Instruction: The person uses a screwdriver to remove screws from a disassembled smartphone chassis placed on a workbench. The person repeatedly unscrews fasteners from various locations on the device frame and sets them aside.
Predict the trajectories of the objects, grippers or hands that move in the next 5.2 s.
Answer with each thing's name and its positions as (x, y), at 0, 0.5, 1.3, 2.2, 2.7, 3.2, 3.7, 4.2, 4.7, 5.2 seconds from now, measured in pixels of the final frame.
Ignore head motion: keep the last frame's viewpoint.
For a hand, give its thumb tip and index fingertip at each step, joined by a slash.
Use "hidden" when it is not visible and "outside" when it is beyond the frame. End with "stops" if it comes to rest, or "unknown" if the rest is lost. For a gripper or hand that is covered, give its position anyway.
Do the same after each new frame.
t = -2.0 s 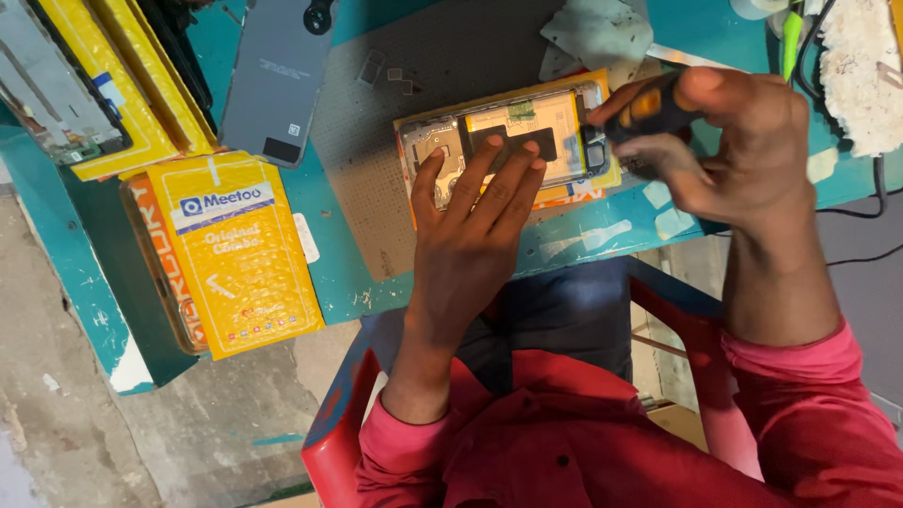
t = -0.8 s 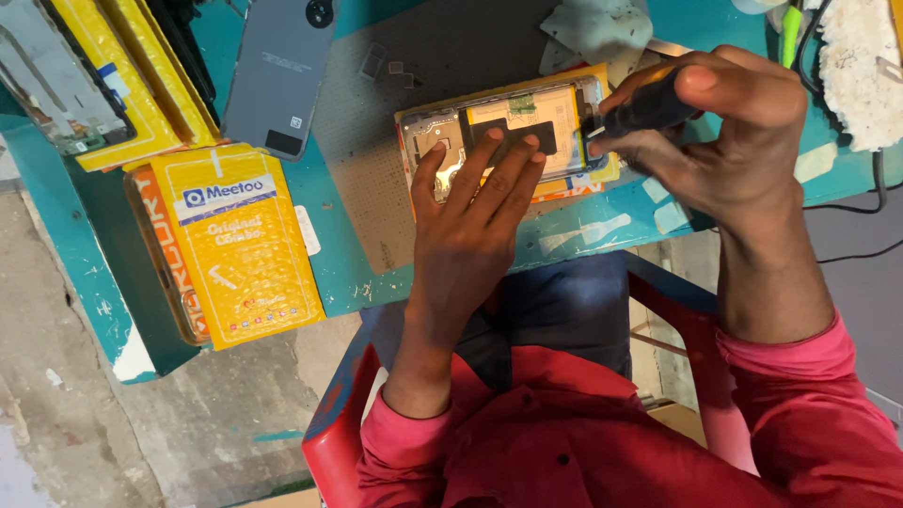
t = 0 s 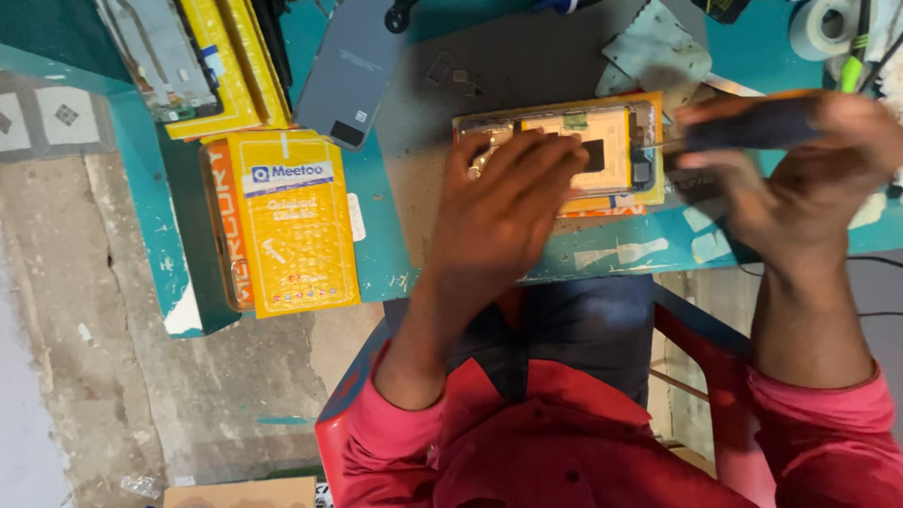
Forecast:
black and orange screwdriver: (741, 128) (804, 95) (816, 105) (664, 267) (647, 271) (644, 263) (628, 265) (611, 262) (780, 133) (761, 80)
left hand: (564, 193)/(576, 158) (518, 83)/(525, 81) (466, 32)/(466, 22) (496, 255)/(503, 239) (523, 260)/(504, 239) (519, 250)/(494, 234) (510, 257)/(494, 239) (509, 253)/(491, 243) (603, 177)/(613, 151) (612, 118)/(652, 51)
right hand: (706, 136)/(784, 88) (770, 100)/(781, 98) (806, 111)/(788, 124) (594, 275)/(596, 236) (598, 288)/(587, 241) (596, 280)/(582, 243) (663, 269)/(575, 250) (688, 262)/(558, 249) (736, 160)/(859, 97) (722, 94)/(867, 48)

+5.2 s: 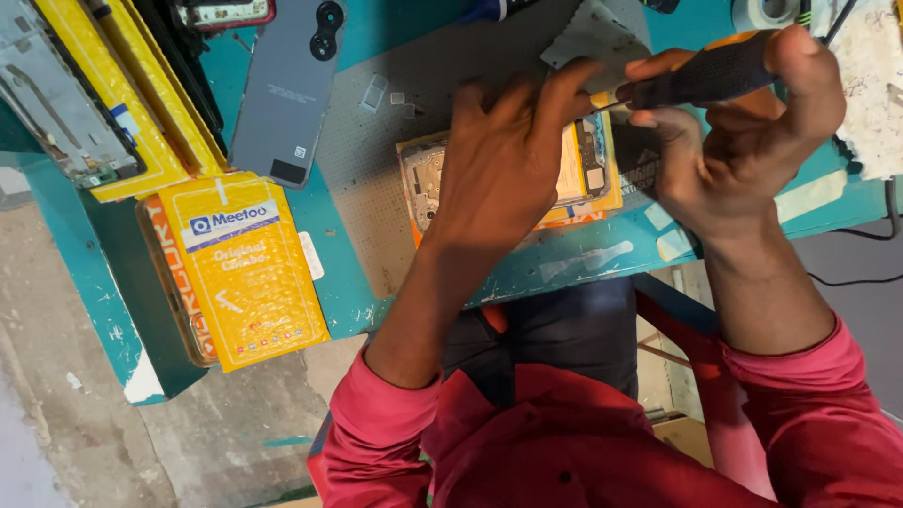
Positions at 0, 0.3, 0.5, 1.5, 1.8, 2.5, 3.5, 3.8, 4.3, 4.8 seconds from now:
black and orange screwdriver: (694, 82) (686, 85) (677, 85) (685, 78) (686, 79) (689, 81) (686, 88) (684, 87) (659, 80) (640, 58)
left hand: (557, 125)/(585, 57) (554, 122)/(590, 44) (546, 126)/(586, 43) (547, 126)/(563, 34) (541, 129)/(562, 37) (545, 138)/(562, 40) (547, 139)/(564, 45) (547, 140)/(562, 51) (553, 144)/(555, 53) (525, 225)/(495, 115)
right hand: (662, 93)/(788, 52) (663, 95)/(768, 64) (651, 94)/(755, 62) (642, 98)/(771, 61) (645, 90)/(769, 56) (645, 92)/(776, 57) (645, 99)/(772, 68) (642, 104)/(764, 65) (611, 120)/(712, 43) (627, 100)/(686, 18)

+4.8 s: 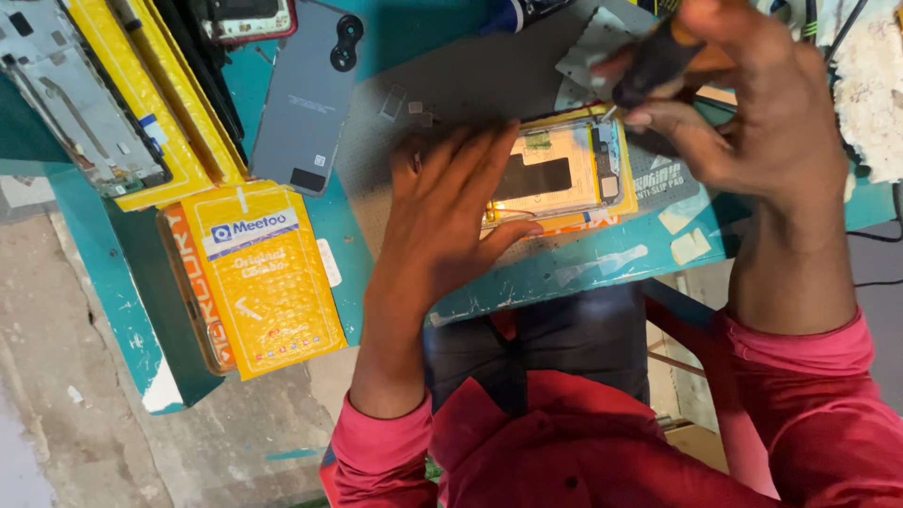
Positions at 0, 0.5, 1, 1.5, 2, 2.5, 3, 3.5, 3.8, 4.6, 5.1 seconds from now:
left hand: (536, 231)/(507, 123) (533, 236)/(498, 123) (533, 236)/(497, 119) stops
right hand: (637, 108)/(697, 29) (617, 134)/(698, 23) (616, 124)/(684, 28) (625, 117)/(704, 21) (609, 121)/(678, 26) (601, 131)/(689, 33) (613, 127)/(701, 36) (614, 130)/(691, 38) (624, 111)/(709, 21) (614, 114)/(699, 16) (618, 116)/(691, 26)

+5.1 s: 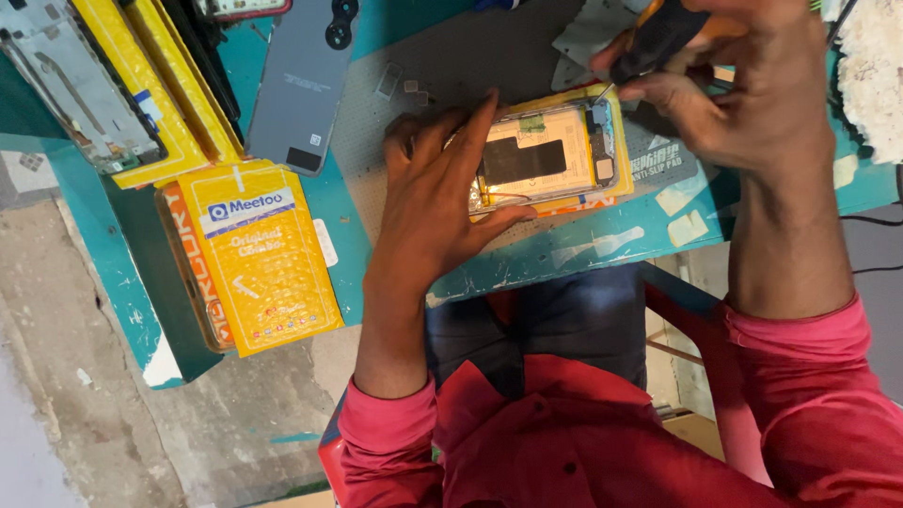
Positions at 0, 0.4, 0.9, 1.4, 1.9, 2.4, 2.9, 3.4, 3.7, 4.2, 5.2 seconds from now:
black and orange screwdriver: (653, 41) (653, 29) outside outside outside (789, 200) (758, 242) (754, 237) (746, 215) (691, 182) (695, 182)
left hand: (535, 221)/(489, 96) (534, 217)/(486, 90) (408, 98)/(422, 79) (403, 65)/(417, 62) (400, 64)/(400, 64) (561, 208)/(553, 193) (573, 222)/(568, 205) (578, 218)/(571, 202) (587, 202)/(585, 194) (582, 190)/(583, 169) (580, 193)/(587, 172)
right hand: (618, 96)/outside (616, 89)/outside (678, 32)/(692, 7) (743, 8)/outside (744, 24)/(732, 10) (729, 216)/(834, 182) (728, 256)/(701, 202) (691, 268)/(703, 209) (710, 223)/(743, 176) (651, 191)/(765, 171) (646, 189)/(764, 176)

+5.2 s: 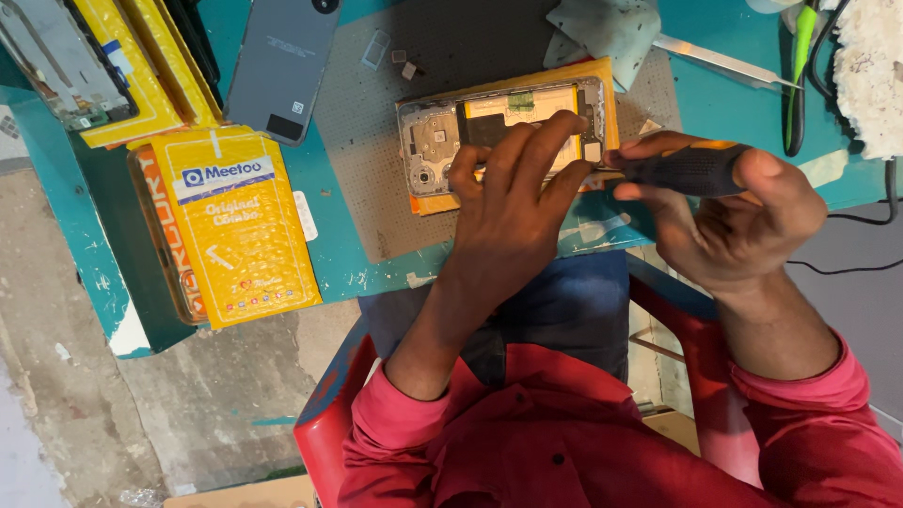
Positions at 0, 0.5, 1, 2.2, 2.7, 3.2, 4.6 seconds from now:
black and orange screwdriver: (677, 169) (669, 168) (676, 169) (714, 177) (710, 184) (702, 190) (687, 170)
left hand: (566, 182)/(573, 161) (553, 189)/(574, 165) (550, 187)/(577, 160) (596, 194)/(589, 168) (591, 194)/(581, 176) (591, 194)/(584, 179) (550, 184)/(590, 162)
right hand: (630, 178)/(745, 160) (630, 178)/(743, 151) (634, 181)/(753, 155) (658, 180)/(824, 166) (656, 180)/(803, 178) (668, 185)/(791, 178) (654, 168)/(781, 164)

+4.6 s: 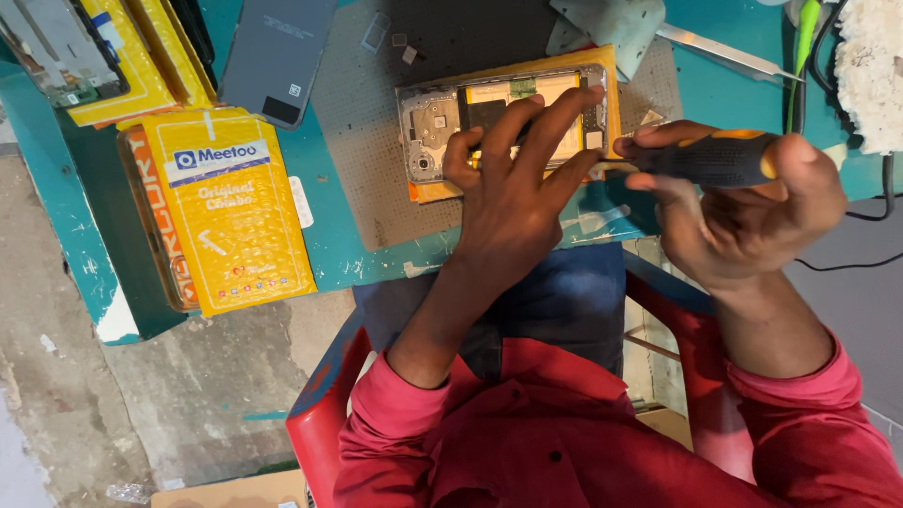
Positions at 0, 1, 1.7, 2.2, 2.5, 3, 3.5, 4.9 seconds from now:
black and orange screwdriver: (691, 159) (680, 162) (675, 162) (678, 173) (688, 187) (680, 243) (614, 272) (615, 271)
left hand: (549, 176)/(590, 154) (543, 179)/(587, 157) (542, 181)/(565, 147) (576, 185)/(583, 151) (581, 185)/(586, 154) (583, 183)/(586, 151) (578, 183)/(585, 154) (574, 179)/(587, 152)
right hand: (656, 159)/(792, 151) (643, 164)/(764, 150) (624, 178)/(762, 152) (615, 197)/(759, 171) (624, 194)/(764, 202) (757, 282)/(645, 198) (625, 332)/(603, 235) (625, 328)/(603, 228)

